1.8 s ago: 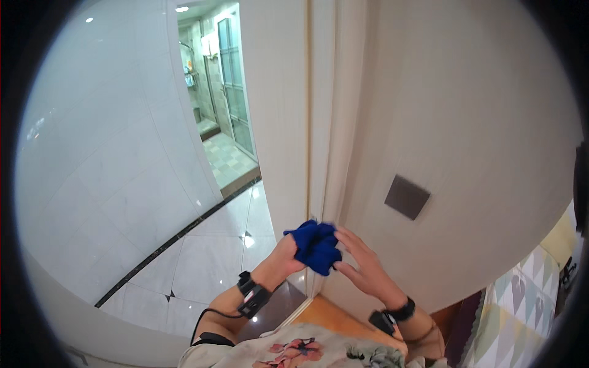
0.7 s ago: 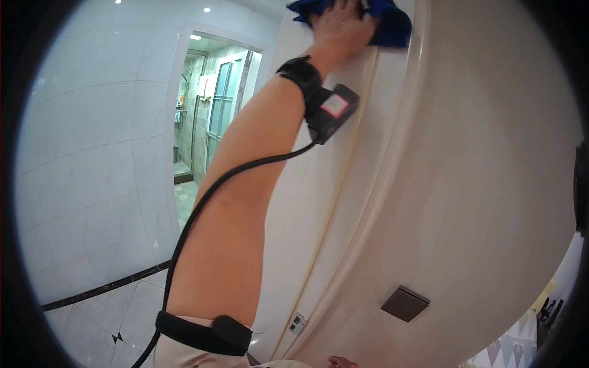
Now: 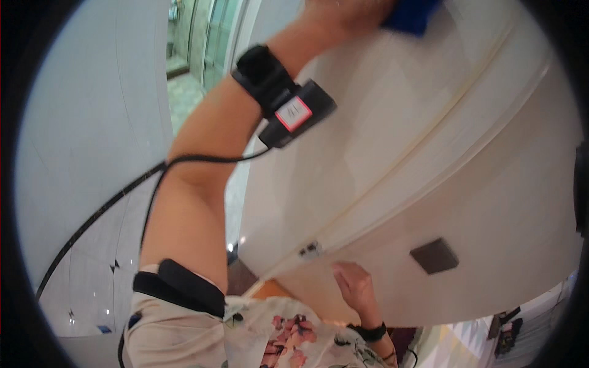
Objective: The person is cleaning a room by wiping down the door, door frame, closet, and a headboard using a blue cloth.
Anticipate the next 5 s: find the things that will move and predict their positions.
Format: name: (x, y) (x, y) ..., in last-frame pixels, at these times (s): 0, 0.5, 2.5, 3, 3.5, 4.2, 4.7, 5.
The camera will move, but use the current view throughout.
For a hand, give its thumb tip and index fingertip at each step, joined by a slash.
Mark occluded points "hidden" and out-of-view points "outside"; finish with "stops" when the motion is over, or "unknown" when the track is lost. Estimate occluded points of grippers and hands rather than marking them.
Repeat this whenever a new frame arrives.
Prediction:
blue cloth: (411, 14) (288, 226) (364, 277) (489, 307) (354, 248) (535, 283) (412, 317) (537, 266)
left hand: outside (305, 240)/(303, 231) (353, 293)/(353, 284) (309, 292)/(305, 280) (238, 292)/(238, 288) (252, 265)/(253, 261) (312, 299)/(310, 293) (349, 276)/(350, 274)
right hand: (339, 274)/(337, 267) (348, 313)/(347, 308) (362, 329)/(359, 319) (491, 303)/(512, 297) (342, 265)/(340, 253) (537, 286)/(548, 286) (410, 314)/(417, 306) (534, 266)/(546, 257)

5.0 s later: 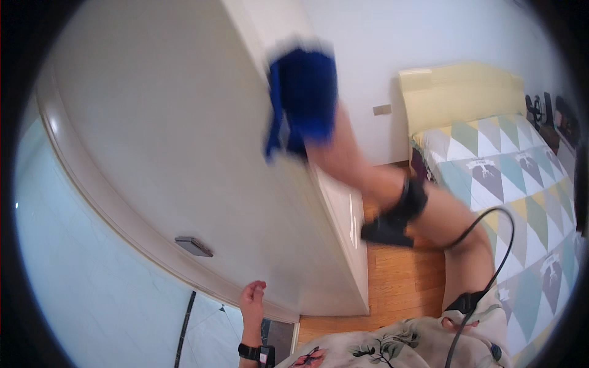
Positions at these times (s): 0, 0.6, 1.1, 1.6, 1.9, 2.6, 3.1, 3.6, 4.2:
blue cloth: (302, 99) (335, 224) outside outside (251, 60) outside (280, 64) (315, 107) (349, 233)
left hand: (258, 284)/(262, 282) (292, 205)/(238, 183) (289, 187)/(238, 174) (288, 191)/(238, 181) (288, 192)/(238, 184) (264, 223)/(229, 226) (240, 303)/(237, 305) (255, 225)/(255, 238) (282, 181)/(261, 193)
right hand: (285, 116)/(282, 79) (342, 233)/(328, 226) outside outside (252, 65)/(244, 43) outside (291, 64)/(282, 51) (316, 111)/(309, 96) (353, 239)/(346, 220)

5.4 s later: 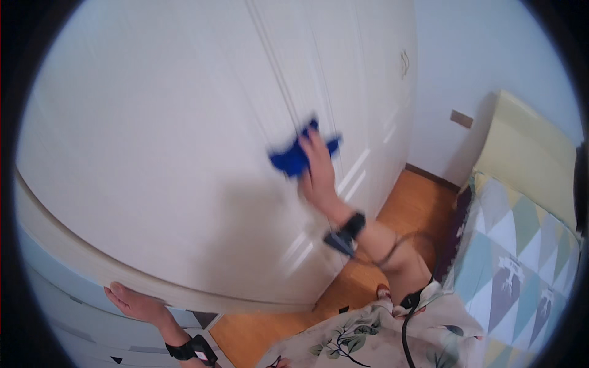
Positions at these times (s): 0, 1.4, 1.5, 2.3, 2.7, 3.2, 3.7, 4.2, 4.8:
blue cloth: (300, 154) (346, 217) (336, 230) outside (357, 67) outside (372, 160) (382, 144) (355, 85)
left hand: (121, 277)/(116, 277) (250, 130)/(232, 98) (253, 132)/(235, 100) (320, 142)/(306, 121) (309, 112)/(279, 93) (310, 104)/(285, 85) (298, 119)/(279, 95) (283, 121)/(254, 95) (342, 122)/(325, 99)
right hand: (315, 162)/(309, 136) (350, 206)/(352, 200) (347, 216)/(349, 209) outside (355, 93)/(343, 82) outside (369, 165)/(374, 147) (377, 148)/(378, 146) (365, 101)/(354, 88)

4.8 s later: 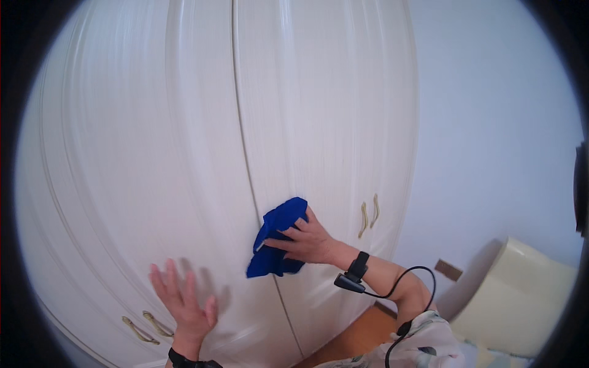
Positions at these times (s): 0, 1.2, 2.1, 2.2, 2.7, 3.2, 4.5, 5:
blue cloth: (278, 236) (229, 39) (373, 164) (373, 116) (375, 171) (364, 255) (388, 232) (433, 237)
left hand: (206, 293)/(185, 268) (278, 223)/(262, 204) (266, 225)/(254, 201) (263, 228)/(253, 202) (286, 200)/(287, 177) (329, 196)/(331, 178) (322, 198)/(323, 179) (428, 183)/(415, 167)
right hand: (289, 255)/(268, 242) (223, 52)/(214, 28) (370, 173)/(365, 161) (373, 119)/(370, 103) (378, 180)/(371, 168) (365, 259)/(366, 247) (385, 232)/(390, 225) (439, 236)/(437, 240)

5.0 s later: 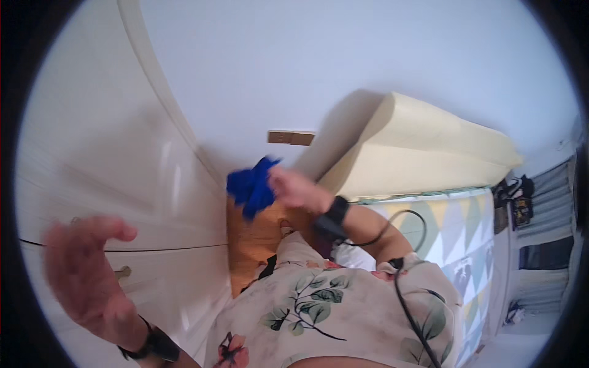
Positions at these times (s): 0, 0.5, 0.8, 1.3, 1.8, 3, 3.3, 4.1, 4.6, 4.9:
blue cloth: (253, 186) (377, 115) (418, 123) (421, 119) (419, 145) (220, 242) (220, 242) (221, 203) (407, 157) (361, 217)
left hand: (124, 317)/(56, 204) (524, 97)/(485, 26) (500, 54)/(470, 11) (390, 91)/(392, 82) (384, 160)/(382, 143) (167, 278)/(159, 263) (146, 287)/(134, 266) (157, 226)/(161, 178) (186, 192)/(200, 130) (187, 198)/(200, 125)
right hand: (265, 178)/(265, 185) (362, 137)/(361, 128) (424, 111)/(424, 107) (412, 124)/(417, 116) (419, 138)/(420, 134) (220, 242)/(219, 238) (209, 240)/(212, 228) (201, 227)/(208, 203) (386, 155)/(404, 151) (331, 197)/(339, 194)

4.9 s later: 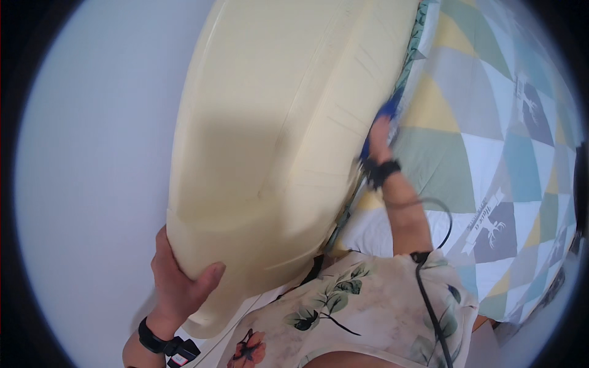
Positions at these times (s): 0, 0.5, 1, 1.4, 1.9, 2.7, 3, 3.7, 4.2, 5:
blue cloth: (384, 115) (328, 110) (326, 221) (256, 202) (352, 270) (459, 339) (477, 341) (500, 353) outside hidden
left hand: (206, 268)/(171, 229) (206, 233)/(180, 205) (208, 213)/(194, 177) (181, 167)/(175, 136) (189, 137)/(174, 109) (470, 338)/(465, 336) (489, 338)/(483, 334) (507, 291)/(507, 288) (527, 281)/(525, 280) unknown
right hand: (345, 124)/(349, 115) (315, 133)/(329, 114) (308, 231)/(310, 223) (259, 220)/(261, 204) (364, 272)/(367, 264) (458, 347)/(465, 342) (474, 350)/(479, 347) (499, 357)/(502, 351) outside unknown

